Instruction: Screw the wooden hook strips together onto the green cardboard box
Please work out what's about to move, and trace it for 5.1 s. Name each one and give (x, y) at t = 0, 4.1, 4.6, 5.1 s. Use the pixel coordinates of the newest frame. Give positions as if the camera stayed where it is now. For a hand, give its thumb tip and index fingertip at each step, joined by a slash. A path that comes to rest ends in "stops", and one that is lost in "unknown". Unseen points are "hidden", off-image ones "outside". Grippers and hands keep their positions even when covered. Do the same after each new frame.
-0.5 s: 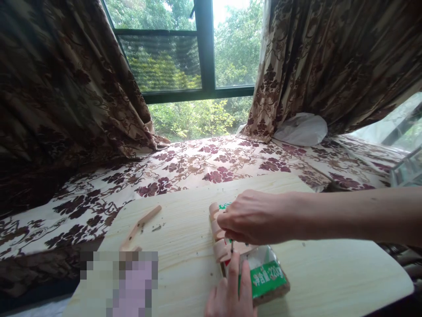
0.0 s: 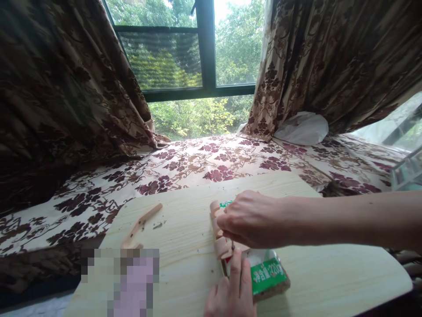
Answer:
right hand: (228, 231)/(231, 229) (231, 233)/(239, 235) (234, 237)/(243, 242) (234, 235)/(238, 243)

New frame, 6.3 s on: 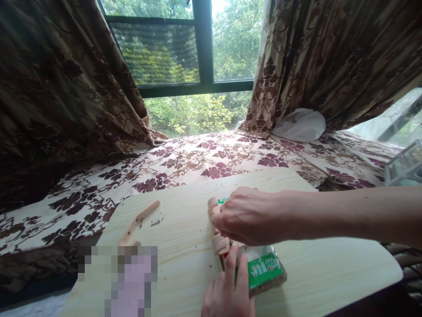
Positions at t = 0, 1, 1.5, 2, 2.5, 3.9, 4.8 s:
black-handled screwdriver: (231, 241) hidden hidden (230, 229) (216, 201) stops
wooden slat assembly: (221, 238) (219, 243) (220, 243) (225, 236) (220, 210) (215, 207) (215, 208)
left hand: (236, 291)/(242, 256) (236, 292)/(242, 257) (233, 294)/(241, 256) (231, 289)/(239, 255) (209, 214)/(202, 215) (216, 216)/(212, 213) (208, 220)/(207, 208)
right hand: (225, 227)/(223, 225) (220, 237)/(229, 236) (217, 230)/(226, 230) (217, 209)/(229, 215) (203, 188)/(211, 192) (209, 187)/(217, 190) (212, 191)/(216, 195)

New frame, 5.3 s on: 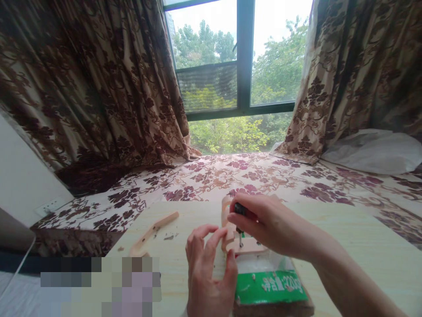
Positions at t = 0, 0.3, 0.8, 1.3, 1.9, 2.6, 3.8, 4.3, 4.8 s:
black-handled screwdriver: (240, 228) (243, 222) (244, 220) (244, 221) (245, 220) (243, 228) (243, 230) (244, 225) (245, 222)
right hand: (233, 219)/(242, 226) (236, 209)/(243, 213) (238, 206)/(246, 211) (239, 205)/(244, 211) (239, 204)/(246, 210) (239, 223)/(240, 226) (241, 225)/(239, 227) (240, 215)/(242, 218) (238, 207)/(247, 214)

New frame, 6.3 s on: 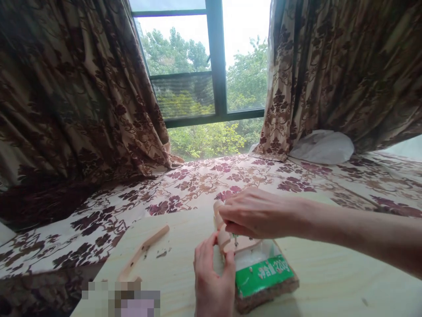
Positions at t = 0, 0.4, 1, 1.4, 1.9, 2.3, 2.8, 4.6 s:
black-handled screwdriver: (235, 235) (236, 232) (236, 228) (236, 227) (236, 234) (238, 232) (239, 229) (232, 263)
right hand: (229, 225)/(235, 225) (232, 232)/(236, 229) (240, 228)/(235, 229) (236, 216)/(242, 220) (231, 222)/(237, 223) (241, 230)/(244, 237) (244, 228)/(246, 230) (238, 257)/(235, 255)

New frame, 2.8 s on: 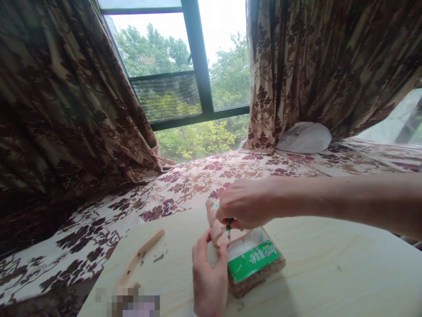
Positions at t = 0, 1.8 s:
black-handled screwdriver: (229, 224) (224, 256)
right hand: (233, 222)/(236, 224) (229, 249)/(227, 248)

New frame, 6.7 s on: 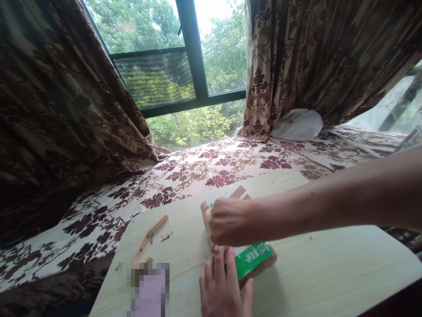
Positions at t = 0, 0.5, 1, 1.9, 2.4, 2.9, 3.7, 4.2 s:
wooden slat assembly: (210, 231) (209, 225) (214, 235) (214, 238) (212, 237) (218, 236) stops
right hand: (220, 229)/(226, 234) (224, 233)/(229, 240) (222, 228)/(224, 228) (225, 227)/(232, 231) (223, 234)/(235, 239) (225, 224)/(229, 228) stops

